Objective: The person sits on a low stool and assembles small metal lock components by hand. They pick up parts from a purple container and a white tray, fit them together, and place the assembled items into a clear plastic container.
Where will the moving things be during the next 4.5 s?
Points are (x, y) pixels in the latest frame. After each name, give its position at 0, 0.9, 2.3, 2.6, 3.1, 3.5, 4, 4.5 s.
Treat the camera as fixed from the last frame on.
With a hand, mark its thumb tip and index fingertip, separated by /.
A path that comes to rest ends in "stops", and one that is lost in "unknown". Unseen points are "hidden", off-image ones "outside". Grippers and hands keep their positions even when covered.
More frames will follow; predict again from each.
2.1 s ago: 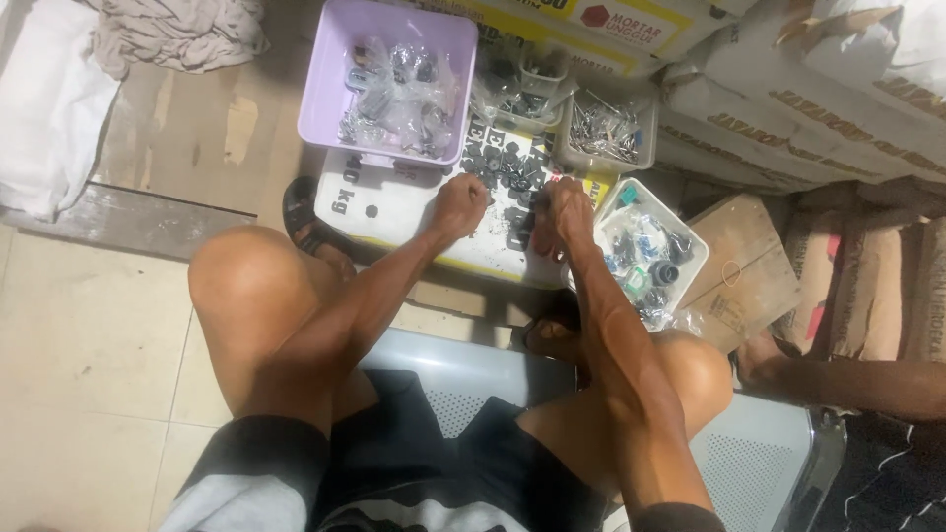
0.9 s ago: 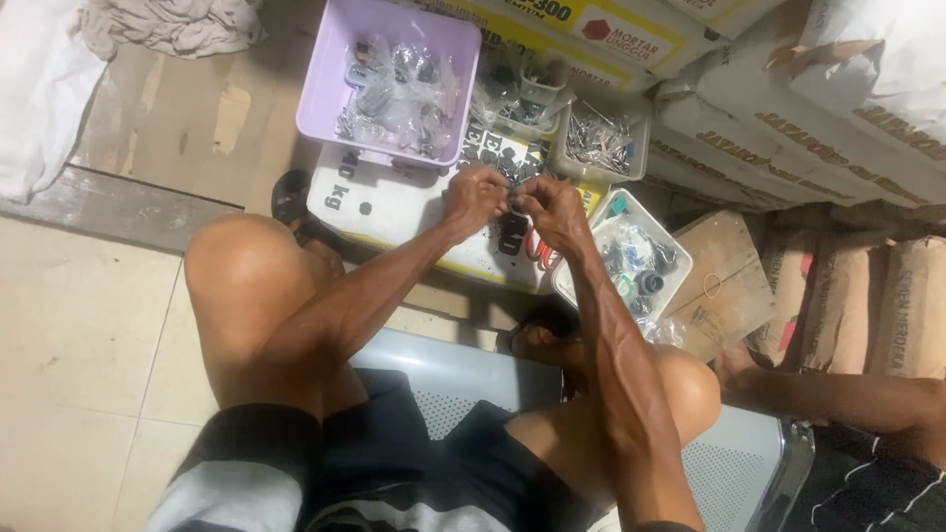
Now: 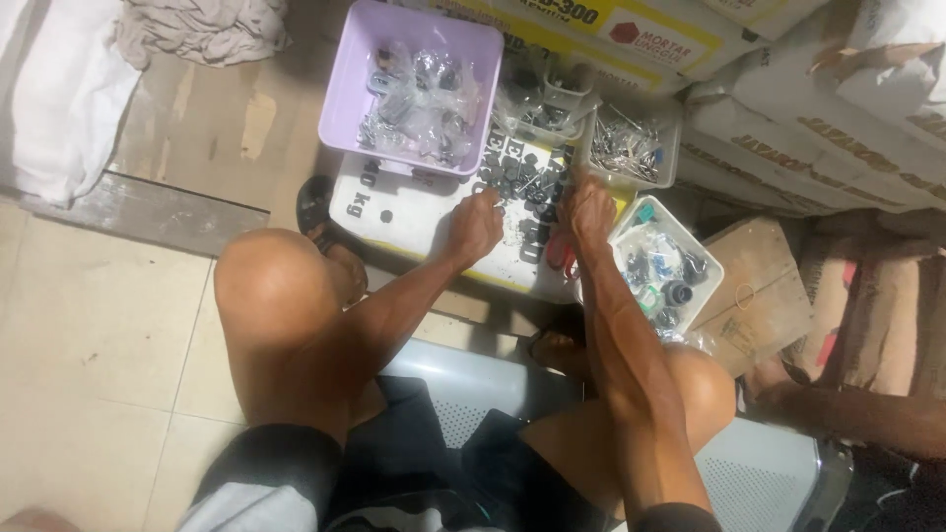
thin metal nail: hidden (592, 177) (529, 173) (542, 168) hidden hidden hidden hidden
left hand: (492, 209)/(495, 209) (518, 201)/(518, 205) (520, 173)/(527, 165) (535, 169)/(534, 163) (530, 186)/(536, 189) (469, 221)/(475, 211) (487, 202)/(487, 205) (525, 200)/(529, 195)
right hand: (568, 197)/(583, 194) (594, 177)/(595, 171) (536, 182)/(534, 159) (548, 175)/(544, 154) (554, 189)/(566, 186) (556, 224)/(566, 212) (562, 215)/(553, 216) (566, 207)/(555, 202)

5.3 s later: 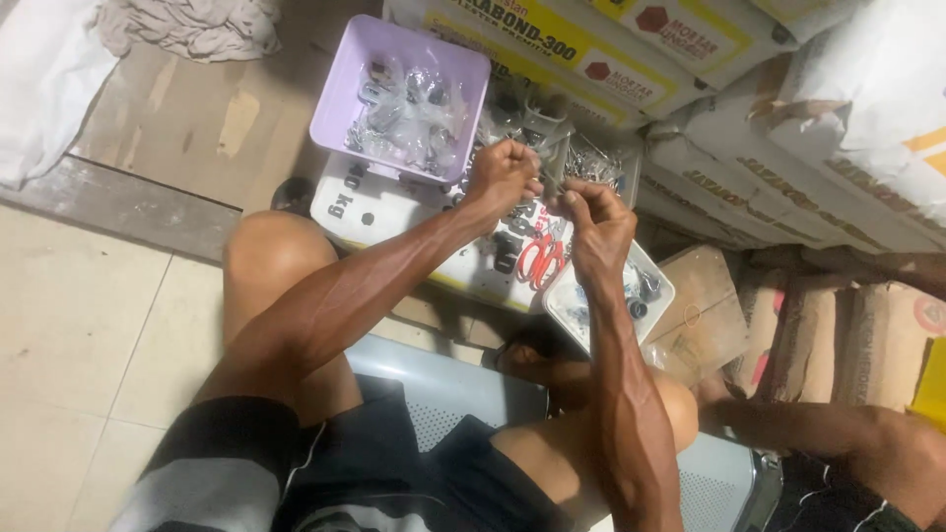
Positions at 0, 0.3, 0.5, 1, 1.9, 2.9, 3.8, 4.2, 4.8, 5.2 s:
thin metal nail: (556, 183) (548, 179) (548, 181) (537, 190) hidden hidden hidden hidden hidden hidden
small black round washer: (538, 167) (534, 163) (534, 166) (534, 186) hidden hidden hidden hidden hidden hidden
thin metal nail: hidden hidden hidden hidden hidden (546, 208) (558, 202) (548, 198) (527, 193) (527, 197)
left hand: (532, 161)/(533, 160) (529, 160)/(531, 156) (527, 164)/(530, 161) (530, 170)/(535, 172) (499, 233)/(494, 228) (483, 202)/(478, 215) (473, 213)/(473, 220) (474, 203)/(468, 213) (506, 184)/(509, 177) (510, 190)/(514, 186)
right hand: (570, 194)/(568, 185) (564, 190)/(558, 184) (562, 190)/(559, 184) (544, 200)/(540, 196) (536, 216)/(538, 213) (553, 209)/(548, 217) (563, 198)/(559, 196) (553, 202)/(550, 196) (530, 203)/(527, 190) (532, 205)/(528, 193)

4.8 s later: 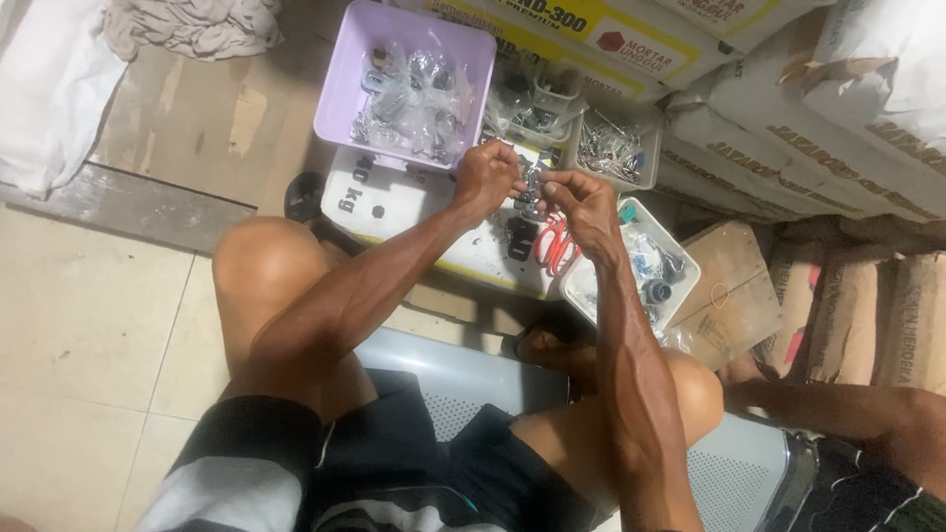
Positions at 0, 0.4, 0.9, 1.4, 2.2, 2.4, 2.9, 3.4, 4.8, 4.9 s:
small black round washer: (522, 170) (529, 176) (543, 183) hidden hidden hidden hidden hidden hidden hidden
thin metal nail: hidden hidden hidden hidden hidden hidden hidden (545, 187) (535, 178) (535, 170)
left hand: (516, 167)/(519, 160) (520, 174)/(525, 169) (538, 186)/(541, 175) (485, 218)/(482, 211) (498, 205)/(494, 211) (499, 208)/(495, 214) (524, 207)/(526, 209) (528, 185)/(531, 178) (524, 179)/(528, 177) (528, 170)/(533, 168)
right hand: (542, 187)/(538, 173) (544, 188)/(539, 176) (549, 190)/(558, 187) (576, 218)/(575, 224) (553, 225)/(554, 227) (579, 212)/(571, 207) (541, 235)/(565, 207) (542, 197)/(542, 199) (534, 183)/(530, 180) (535, 183)/(532, 172)

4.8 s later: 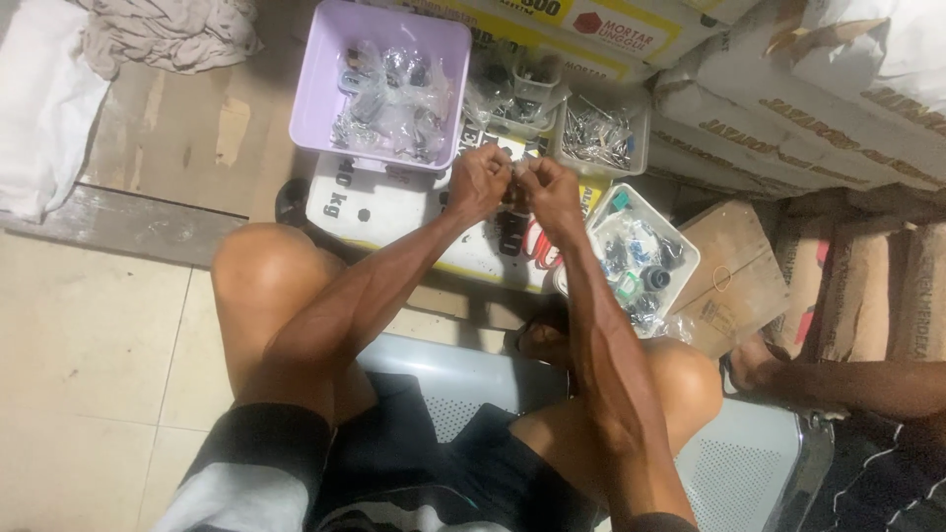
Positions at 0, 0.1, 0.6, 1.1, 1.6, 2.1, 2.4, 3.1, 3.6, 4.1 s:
left hand: (507, 169)/(511, 166) (511, 159)/(515, 157) (488, 161)/(486, 163) (487, 199)/(493, 194) (477, 195)/(478, 201) (498, 223)/(502, 226) (513, 216)/(506, 224) (513, 172)/(516, 164) (511, 175)/(514, 165) (519, 157)/(527, 148)
right hand: (514, 173)/(511, 170) (515, 173)/(511, 161) (510, 177)/(512, 173) (549, 187)/(553, 183) (539, 181)/(551, 187) (546, 202)/(563, 198) (545, 199)/(561, 200) (547, 165)/(550, 143) (532, 169)/(529, 155) (528, 166)/(527, 146)

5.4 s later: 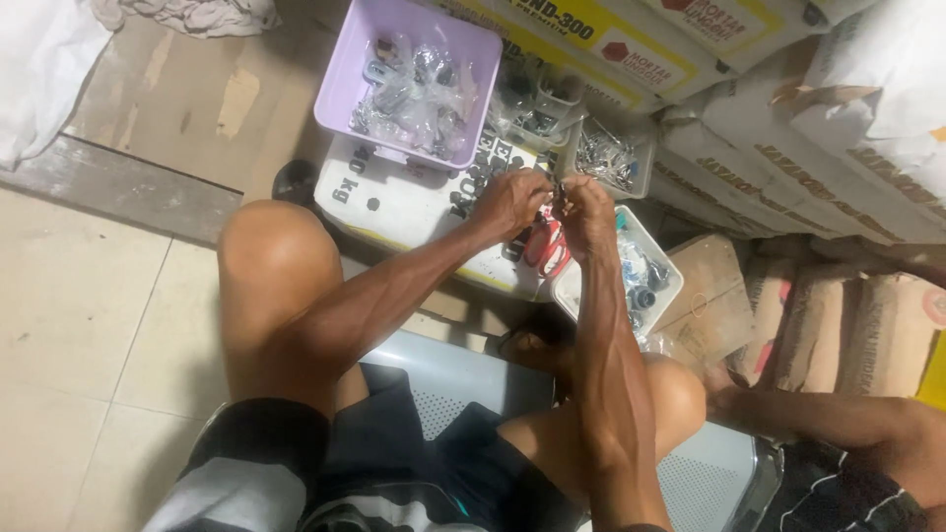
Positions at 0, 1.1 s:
left hand: (541, 196)/(546, 197) (554, 174)/(547, 176)

